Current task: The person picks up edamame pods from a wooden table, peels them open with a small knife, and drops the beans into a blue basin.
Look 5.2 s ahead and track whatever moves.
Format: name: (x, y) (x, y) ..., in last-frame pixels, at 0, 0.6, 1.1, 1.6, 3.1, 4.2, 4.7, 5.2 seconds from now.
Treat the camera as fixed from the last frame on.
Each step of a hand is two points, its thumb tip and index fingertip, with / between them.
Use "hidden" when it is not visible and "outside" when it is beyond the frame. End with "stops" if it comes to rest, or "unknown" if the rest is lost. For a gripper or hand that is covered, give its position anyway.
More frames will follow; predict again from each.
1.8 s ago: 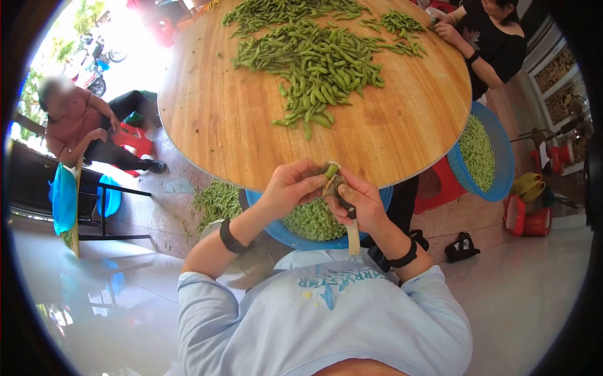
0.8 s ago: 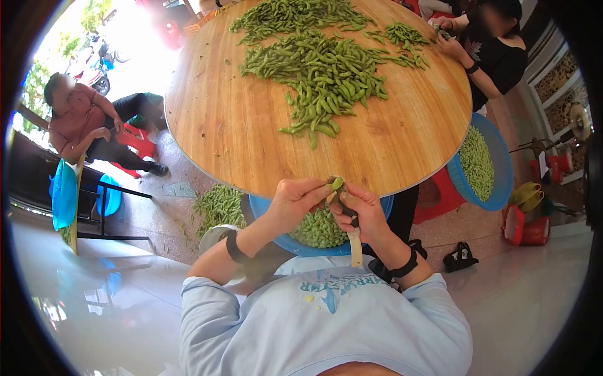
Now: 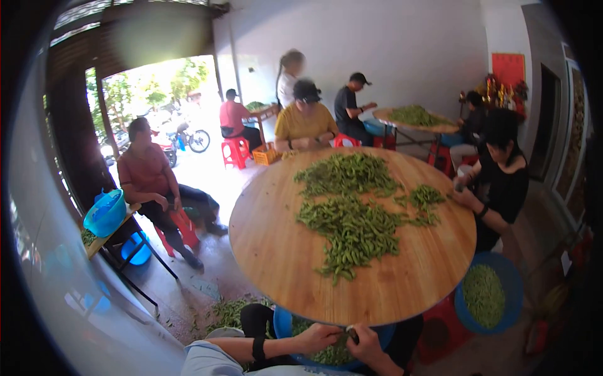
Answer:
small knife with pale handle: (353, 336) (349, 344) (350, 339) (359, 330) (352, 337) (337, 342) (350, 346) (343, 348)
green edamame pods: hidden hidden hidden (319, 267) (343, 307) (320, 313) (320, 321) (323, 325)
left hand: (337, 339)/(338, 339) (338, 345)/(342, 343) (332, 342)/(336, 334) (307, 277)/(310, 271) (334, 312)/(338, 312) (322, 317)/(326, 318) (319, 321)/(321, 327) (329, 336)/(332, 326)
right hand: (349, 337)/(352, 330) (342, 344)/(341, 336) (344, 340)/(345, 332) (348, 331)/(350, 323) (349, 318)/(341, 307) (335, 320)/(331, 313) (352, 320)/(343, 314) (341, 329)/(334, 331)

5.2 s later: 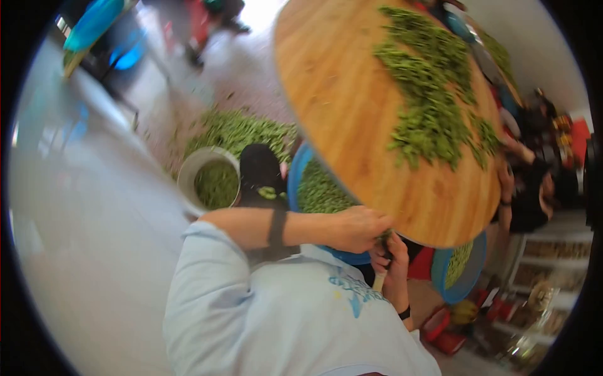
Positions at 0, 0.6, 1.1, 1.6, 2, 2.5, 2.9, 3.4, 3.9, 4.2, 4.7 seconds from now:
small knife with pale handle: (383, 264) (414, 273) (415, 247) (400, 245) (403, 244) (403, 258) (399, 259) (403, 243) (396, 247) (391, 243) (392, 241)
green edamame pods: (386, 233) (430, 236) (421, 236) (404, 240) (407, 235) (413, 222) (411, 225) (410, 229) (399, 239) (392, 229) hidden
left hand: (376, 242)/(384, 230) (415, 234)/(415, 231) (398, 238)/(404, 230) (388, 242)/(395, 233) (394, 236)/(397, 225) (398, 221)/(401, 216) (395, 223)/(396, 224) (396, 227)/(397, 227) (380, 238)/(381, 235) (374, 234)/(378, 228) (393, 159)/(406, 160)
right hand: (392, 238)/(381, 234) (426, 245)/(419, 237) (407, 237)/(423, 226) (389, 243)/(398, 232) (393, 242)/(394, 233) (409, 238)/(408, 220) (404, 237)/(401, 217) (394, 239)/(400, 221) (388, 243)/(397, 235) (385, 242)/(392, 234) (389, 245)/(392, 228)

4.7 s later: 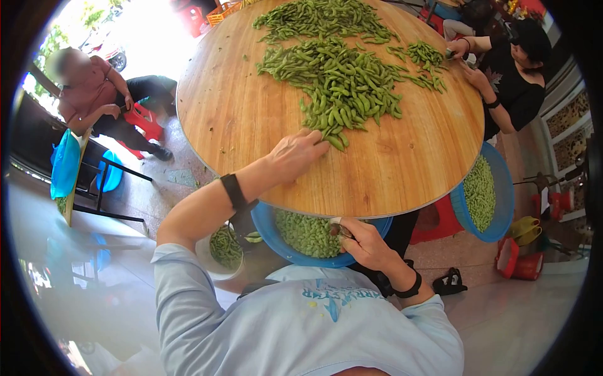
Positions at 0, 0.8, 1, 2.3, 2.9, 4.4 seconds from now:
small knife with pale handle: (343, 233) (361, 232) (360, 234) (361, 245) (354, 228) (349, 220)
green edamame pods: (323, 139) (351, 186) (349, 187) (348, 202) (342, 220) hidden
left hand: (308, 156)/(322, 148) (340, 191)/(344, 188) (338, 193)/(342, 187) (337, 211)/(341, 202) (333, 232)/(337, 224) (300, 146)/(314, 138)
right hand: (341, 238)/(336, 221) (362, 199)/(349, 180) (359, 201)/(347, 181) (356, 209)/(345, 211) (343, 224)/(346, 213) (349, 227)/(341, 209)

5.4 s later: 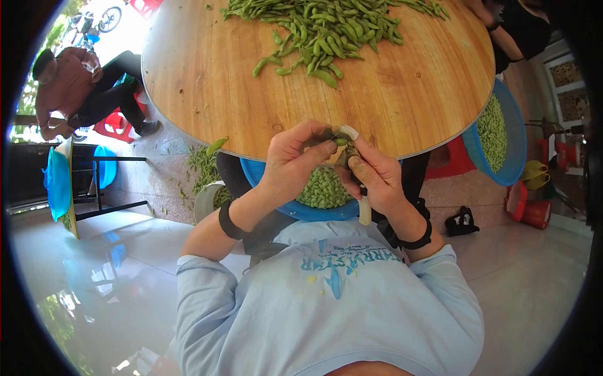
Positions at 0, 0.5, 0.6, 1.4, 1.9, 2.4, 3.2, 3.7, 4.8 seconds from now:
small knife with pale handle: (363, 192) (364, 193) (354, 172) (363, 185) (366, 207) (354, 182) (350, 189) (372, 192) (370, 205)
green edamame pods: (340, 143) (343, 156) (344, 162) (332, 152) (342, 160) (342, 170) hidden hidden hidden
green edamame pods: (260, 67) (260, 67) (260, 67) (260, 67) (260, 67) (260, 67) (255, 66) (281, 75) (349, 152)
left hand: (331, 146)/(334, 135) (331, 150)/(338, 148) (339, 155)/(343, 154) (330, 161)/(333, 148) (335, 169)/(338, 161) (331, 163)/(335, 162) (243, 96)/(253, 86) (279, 90)/(280, 81) (331, 157)/(337, 156)
right hand: (356, 163)/(340, 132) (353, 176)/(337, 150) (349, 172)/(343, 148) (359, 184)/(348, 165) (358, 176)/(342, 150) (348, 181)/(343, 158) (340, 195)/(343, 179) (367, 165)/(354, 140) (367, 161)/(347, 151)

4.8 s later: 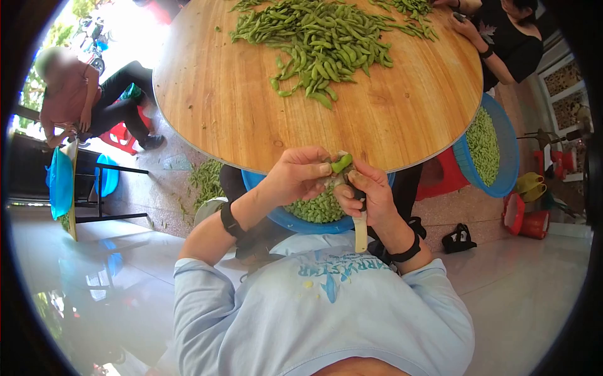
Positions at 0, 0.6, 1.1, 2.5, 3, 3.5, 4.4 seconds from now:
small knife with pale handle: (360, 211) (356, 209) (347, 186) (366, 205) (358, 204) (353, 203) (353, 206)
green edamame pods: (341, 164) (340, 157) (339, 177) hidden hidden hidden hidden
green edamame pods: (321, 100) (321, 100) (321, 100) (325, 113) (340, 152) (336, 153) (336, 156)
left hand: (325, 168)/(330, 167) (329, 166)/(330, 167) (327, 191)/(326, 186) (314, 113)/(313, 103) (328, 167)/(331, 156) (325, 167)/(328, 154) (321, 167)/(323, 159)
right hand: (356, 172)/(338, 162) (353, 170)/(339, 164) (339, 182)/(342, 163) (360, 178)/(347, 160) (354, 167)/(337, 146) (351, 171)/(334, 151) (352, 167)/(339, 163)

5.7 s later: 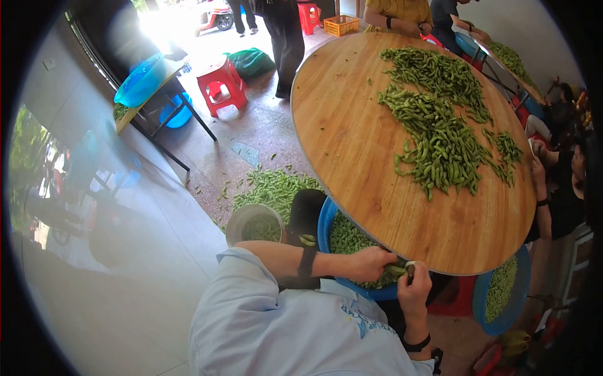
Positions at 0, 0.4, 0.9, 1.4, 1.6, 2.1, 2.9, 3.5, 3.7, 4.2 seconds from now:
small knife with pale handle: (411, 274) (405, 272) (407, 270) (412, 277) (419, 277) (414, 276) (416, 283) (409, 277) (415, 267) (410, 257)
green edamame pods: hidden hidden hidden (424, 178) (428, 198) (421, 235) (421, 243) (420, 239) (417, 243) (405, 252)
left hand: (382, 269)/(393, 263) (358, 253)/(364, 245) (418, 178)/(415, 171) (420, 186)/(419, 179) (421, 202)/(420, 197) (410, 238)/(410, 239) (411, 240)/(413, 242) (412, 234)/(412, 240) (406, 243)/(409, 241) (397, 259)/(397, 257)
right hand: (405, 275)/(410, 266) (402, 273)/(407, 261) (399, 270)/(405, 261) (410, 264)/(410, 249) (432, 253)/(428, 238) (426, 250)/(420, 234) (428, 253)/(420, 244) (420, 250)/(417, 240) (408, 249)/(423, 235) (406, 259)/(416, 243)

